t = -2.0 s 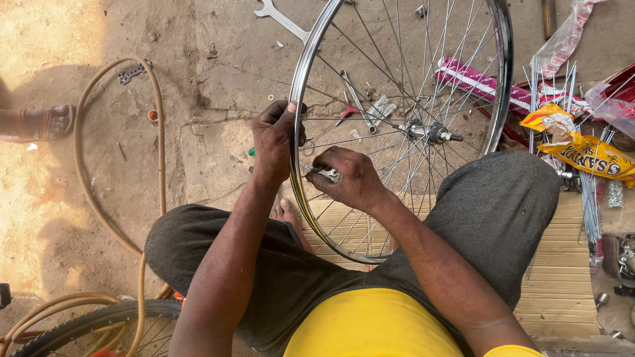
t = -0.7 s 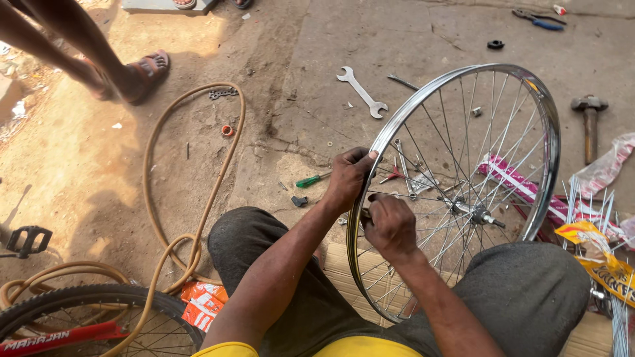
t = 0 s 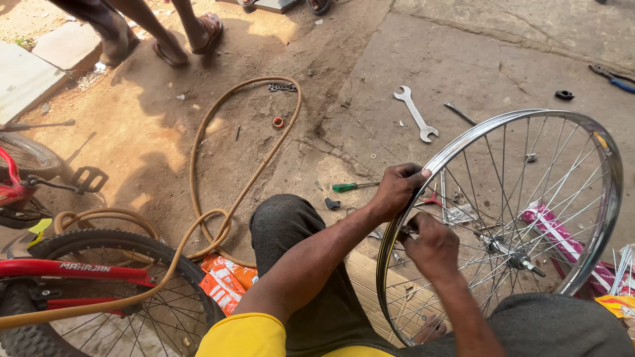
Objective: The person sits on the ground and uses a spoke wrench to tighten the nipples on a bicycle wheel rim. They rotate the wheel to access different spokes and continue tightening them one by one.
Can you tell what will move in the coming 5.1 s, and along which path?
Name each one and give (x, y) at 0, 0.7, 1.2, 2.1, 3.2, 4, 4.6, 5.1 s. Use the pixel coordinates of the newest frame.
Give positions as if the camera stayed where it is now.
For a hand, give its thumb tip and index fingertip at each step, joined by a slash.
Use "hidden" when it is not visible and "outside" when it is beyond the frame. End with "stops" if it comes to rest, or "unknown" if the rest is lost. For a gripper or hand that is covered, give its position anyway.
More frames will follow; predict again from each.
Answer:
chrome spoked bicycle wheel: (501, 244) (503, 228) (515, 232) (512, 229) (519, 228) (506, 227) (503, 238) (501, 241)
small round metal spoke wrench: (408, 231) (421, 216) (420, 202) (406, 226) (409, 229) (439, 226) (414, 207) (413, 215)
left hand: (429, 171)/(428, 179) (427, 166)/(429, 173) (430, 165)/(434, 169) (421, 170)/(417, 186) (424, 170)/(419, 185) (422, 167)/(418, 183) (418, 173)/(415, 186) (423, 176)/(419, 189)
right hand: (405, 232)/(414, 224) (413, 227)/(424, 217) (423, 205)/(421, 195) (404, 224)/(410, 218) (408, 226)/(415, 218) (427, 234)/(437, 225) (414, 211)/(410, 204) (404, 221)/(411, 208)

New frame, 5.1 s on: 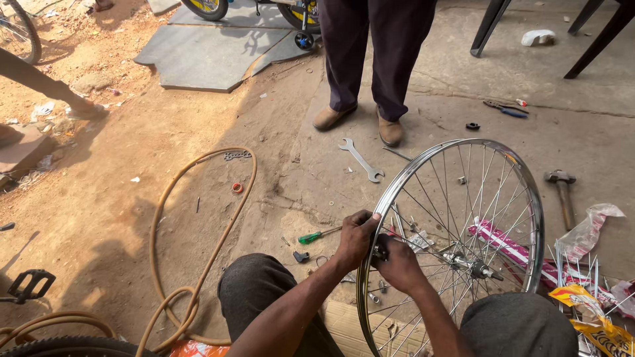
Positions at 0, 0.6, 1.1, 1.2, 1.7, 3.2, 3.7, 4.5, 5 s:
chrome spoked bicycle wheel: (456, 260) (460, 253) (461, 244) (464, 245) (466, 249) (463, 246) (465, 248) (455, 260) (456, 267)
small round metal spoke wrench: (379, 252) (391, 245) (374, 253) (379, 251) (372, 256) (391, 247) (384, 250) (386, 251) (377, 267)
left hand: (379, 213)/(379, 226) (389, 206)/(392, 217) (382, 207)/(379, 223) (379, 208)/(377, 225) (379, 209)/(375, 225) (377, 210)/(372, 228) (378, 210)/(376, 225) (384, 212)/(384, 226) (384, 210)/(382, 228)
right hand: (373, 259)/(377, 245) (379, 254)/(381, 240) (373, 256)/(374, 244) (373, 265)/(379, 247) (370, 259)/(371, 246) (392, 256)/(398, 247) (377, 254)/(390, 246) (385, 258)/(380, 245) (374, 277)/(379, 267)

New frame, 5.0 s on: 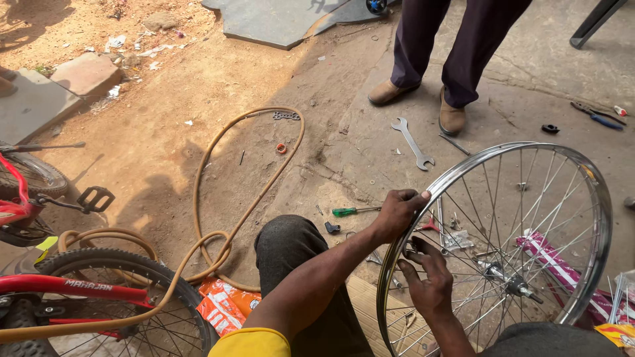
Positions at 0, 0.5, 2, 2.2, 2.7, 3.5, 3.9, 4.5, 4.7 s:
chrome spoked bicycle wheel: (498, 272) (502, 269) (510, 263) (508, 264) (505, 270) (506, 270) (503, 268) (499, 258) (507, 272)
right hand: (404, 262)/(412, 253) (408, 258)/(407, 251) (405, 247)/(412, 239) (408, 247)/(414, 238) (399, 260)/(402, 240) (409, 253)/(413, 245) (413, 262)/(417, 251) (408, 264)/(413, 249) (419, 265)/(412, 249)

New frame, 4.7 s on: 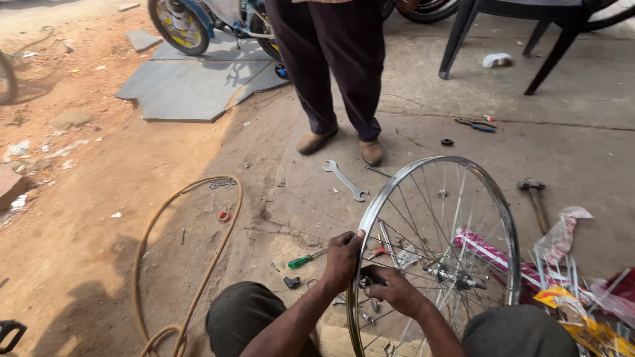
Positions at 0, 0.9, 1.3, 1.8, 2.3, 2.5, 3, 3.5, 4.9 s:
chrome spoked bicycle wheel: (437, 271) (433, 251) (438, 256) stops
small round metal spoke wrench: (366, 282) (373, 269) (366, 273) (365, 274) (363, 272) (360, 272) (357, 280) (358, 284) (358, 275)
left hand: (360, 232)/(358, 250) (353, 219)/(355, 237) (350, 223)/(355, 237) (352, 223)/(355, 240) stops
right hand: (366, 290)/(357, 278) (369, 272)/(374, 264) (358, 276)/(367, 270) (356, 275)/(364, 269) (365, 275)/(362, 267) (356, 276)/(357, 265) (361, 271)/(363, 263) (365, 278)/(369, 276) (358, 279)/(364, 275)

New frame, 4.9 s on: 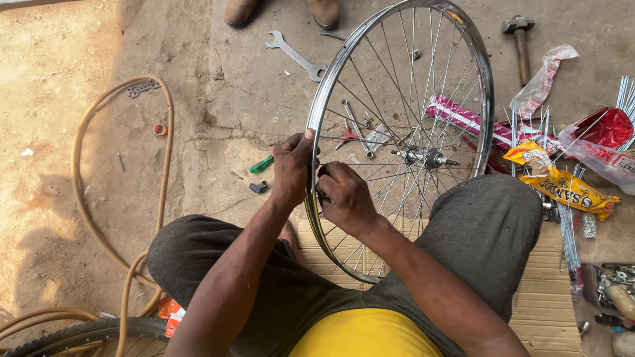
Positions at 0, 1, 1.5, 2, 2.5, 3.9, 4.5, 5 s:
right hand: (323, 194)/(329, 189) (329, 186)/(326, 179) (325, 185)/(321, 178) (318, 191)/(322, 194) (326, 208)/(315, 189) (323, 188)/(320, 179) (325, 189)/(328, 179) (332, 205)/(328, 194)

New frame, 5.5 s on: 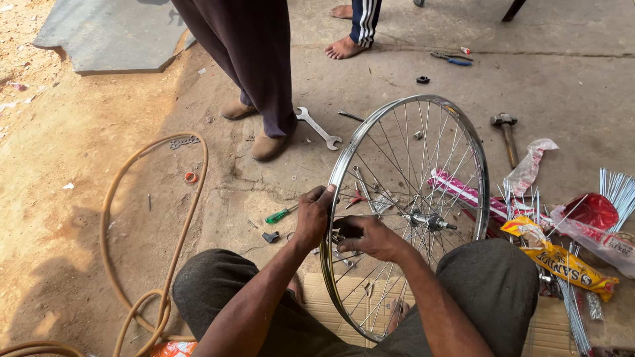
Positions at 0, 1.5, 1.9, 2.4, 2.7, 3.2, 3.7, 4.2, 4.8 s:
chrome spoked bicycle wheel: (411, 216) (415, 218) (415, 221) (411, 222) (416, 221) (427, 218) (409, 214) (422, 207) (420, 207)
small round metal spoke wrench: (338, 238) (345, 241) (349, 241) (345, 241) (342, 239) (353, 239) (347, 236) (337, 232) (335, 230)
left hand: (331, 186)/(334, 204) (338, 189)/(337, 206) (343, 188)/(345, 205) (339, 190)/(340, 207) (337, 189)/(338, 208) (346, 184)/(346, 203) (333, 186)/(334, 203) (332, 181)/(333, 198) (330, 179)/(336, 197)
right hand: (340, 252)/(340, 233) (341, 259)/(339, 244) (345, 242)/(350, 234) (347, 253)/(344, 245) (337, 241)/(341, 230) (347, 248)/(348, 236) (347, 245)/(345, 233) (340, 228)/(332, 226) (330, 237)/(337, 234)

